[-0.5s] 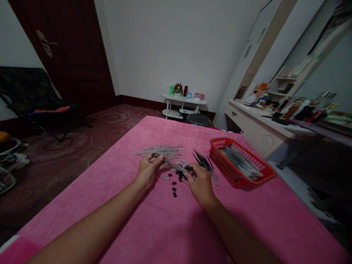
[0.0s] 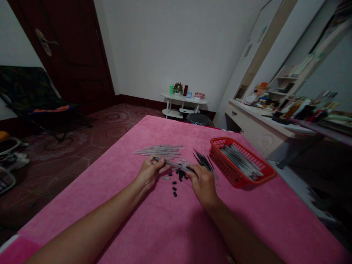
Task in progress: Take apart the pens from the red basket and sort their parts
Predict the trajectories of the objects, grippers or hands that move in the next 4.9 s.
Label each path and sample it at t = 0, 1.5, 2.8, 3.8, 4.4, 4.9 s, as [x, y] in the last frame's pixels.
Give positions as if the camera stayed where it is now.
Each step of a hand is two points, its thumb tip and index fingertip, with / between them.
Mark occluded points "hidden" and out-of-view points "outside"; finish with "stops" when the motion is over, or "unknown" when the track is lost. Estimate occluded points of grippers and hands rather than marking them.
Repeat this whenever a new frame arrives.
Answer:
grey pen: [172, 164] [176, 167] [176, 158] [242, 157] [235, 152] hidden
left hand: [167, 159]/[162, 159] [167, 162]/[163, 160] [183, 173]/[178, 174] [160, 156]/[160, 155] [159, 161]/[161, 160] [163, 163]/[165, 161]
right hand: [189, 171]/[184, 168] [190, 175]/[189, 175] [190, 169]/[186, 171] [251, 161]/[253, 163] [234, 152]/[231, 149] [210, 172]/[210, 164]

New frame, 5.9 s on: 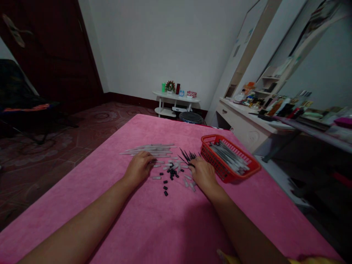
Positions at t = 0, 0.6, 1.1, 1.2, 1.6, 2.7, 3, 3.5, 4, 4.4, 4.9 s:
grey pen barrel: hidden hidden hidden hidden hidden [155, 156] [156, 158] [157, 159] [158, 163] [156, 158] [160, 165]
black pen refill: hidden [188, 160] [177, 166] [177, 166] [177, 167] [180, 162] [179, 166] [178, 171] stops
left hand: [154, 162]/[157, 161] [153, 163]/[158, 161] [153, 161]/[158, 160] [153, 162]/[159, 160] [153, 164]/[160, 161] [150, 159]/[156, 158] [152, 160]/[158, 160] [153, 161]/[158, 159] [157, 164]/[163, 163] [157, 160]/[161, 158] [160, 167]/[166, 163]
right hand: [191, 167]/[190, 165] [194, 164]/[192, 162] [186, 169]/[181, 169] [186, 169]/[182, 169] [188, 169]/[182, 169] [185, 168]/[182, 161] [179, 172]/[174, 162] [179, 174]/[178, 173] stops

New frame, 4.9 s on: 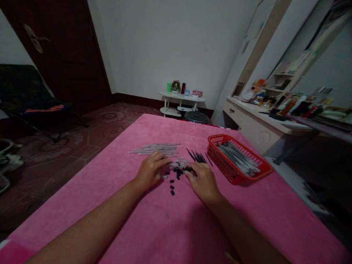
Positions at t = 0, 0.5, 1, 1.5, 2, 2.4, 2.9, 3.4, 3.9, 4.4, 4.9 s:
grey pen barrel: [167, 164] [169, 167] [170, 169] [170, 169] [172, 169] [175, 170] [174, 169] [175, 170] [175, 169] [175, 171] [171, 163]
left hand: [167, 167]/[173, 163] [168, 171]/[175, 168] [172, 171]/[178, 168] [171, 171]/[178, 168] [171, 170]/[177, 168] [173, 170]/[180, 170] [172, 170]/[179, 169] [173, 170]/[180, 169] [172, 171]/[179, 169] [174, 171]/[180, 170] [166, 163]/[172, 161]
right hand: [187, 171]/[186, 170] [186, 172]/[184, 171] [187, 173]/[185, 172] [187, 173]/[185, 172] [187, 171]/[185, 171] [187, 168]/[186, 175] [185, 169]/[186, 174] [185, 169]/[186, 175] [184, 170]/[184, 172] [184, 171]/[186, 178] [185, 170]/[184, 175]

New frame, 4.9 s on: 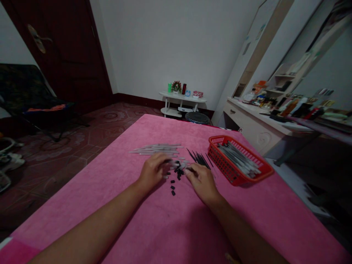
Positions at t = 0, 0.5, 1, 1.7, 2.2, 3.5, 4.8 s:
grey pen barrel: [172, 164] [156, 152] [160, 154] [160, 156] [161, 156] [170, 164] [235, 152]
left hand: [167, 163]/[173, 161] [159, 151]/[155, 150] [160, 152]/[156, 150] [160, 152]/[156, 150] [160, 153]/[156, 151] [169, 161]/[163, 161] [159, 160]/[162, 158]
right hand: [185, 171]/[185, 175] [169, 191]/[167, 187] [176, 178]/[171, 176] [173, 180]/[169, 181] [185, 171]/[180, 168] [186, 170]/[180, 169] [240, 154]/[244, 156]

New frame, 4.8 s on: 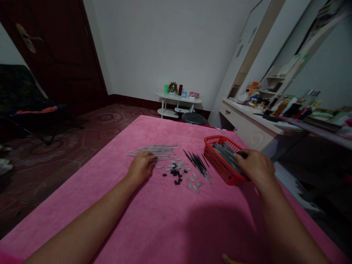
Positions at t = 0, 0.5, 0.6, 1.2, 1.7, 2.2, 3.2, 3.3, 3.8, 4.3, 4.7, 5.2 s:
grey pen barrel: hidden hidden hidden [153, 157] [153, 155] [154, 156] [160, 155] [161, 155] [167, 164] [169, 165] [170, 166] [173, 168]
black pen refill: hidden hidden hidden [193, 161] [183, 160] [182, 162] [183, 167] [183, 168] [186, 165] [186, 166] [186, 166] hidden
left hand: [155, 161]/[158, 160] [141, 158]/[145, 155] [140, 159]/[143, 157] [144, 157]/[146, 156] [144, 155]/[148, 154] [146, 157]/[150, 156] unknown
right hand: [235, 154]/[238, 155] [202, 169]/[200, 168] [200, 170]/[202, 169] [203, 166]/[203, 168] [200, 166]/[197, 168] [199, 167]/[197, 170] [188, 170]/[184, 169] [186, 172]/[183, 170] [190, 167]/[185, 167] [187, 167]/[187, 165] [186, 169]/[185, 167] [188, 165]/[188, 174]

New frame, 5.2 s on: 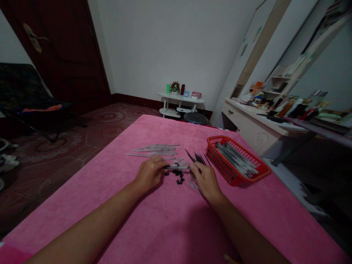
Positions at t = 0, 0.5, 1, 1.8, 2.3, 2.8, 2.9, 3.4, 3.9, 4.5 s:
grey pen barrel: [175, 168] [175, 168] [175, 169] [165, 157] [155, 155] [163, 160] [164, 161] [167, 164] [168, 166] [189, 159]
left hand: [165, 169]/[170, 168] [165, 169]/[170, 169] [165, 170]/[170, 169] [164, 163]/[165, 161] [162, 154]/[164, 158] [167, 159]/[170, 163] [167, 159]/[170, 164] [170, 162]/[171, 167] [171, 166]/[172, 171] [170, 163]/[172, 168]
right hand: [190, 165]/[191, 173] [189, 167]/[189, 172] [189, 167]/[189, 172] [187, 173]/[193, 179] [186, 178]/[186, 176] [184, 174]/[183, 172] [184, 174]/[183, 172] [184, 174]/[181, 173] [183, 176]/[182, 178] [198, 163]/[198, 165]

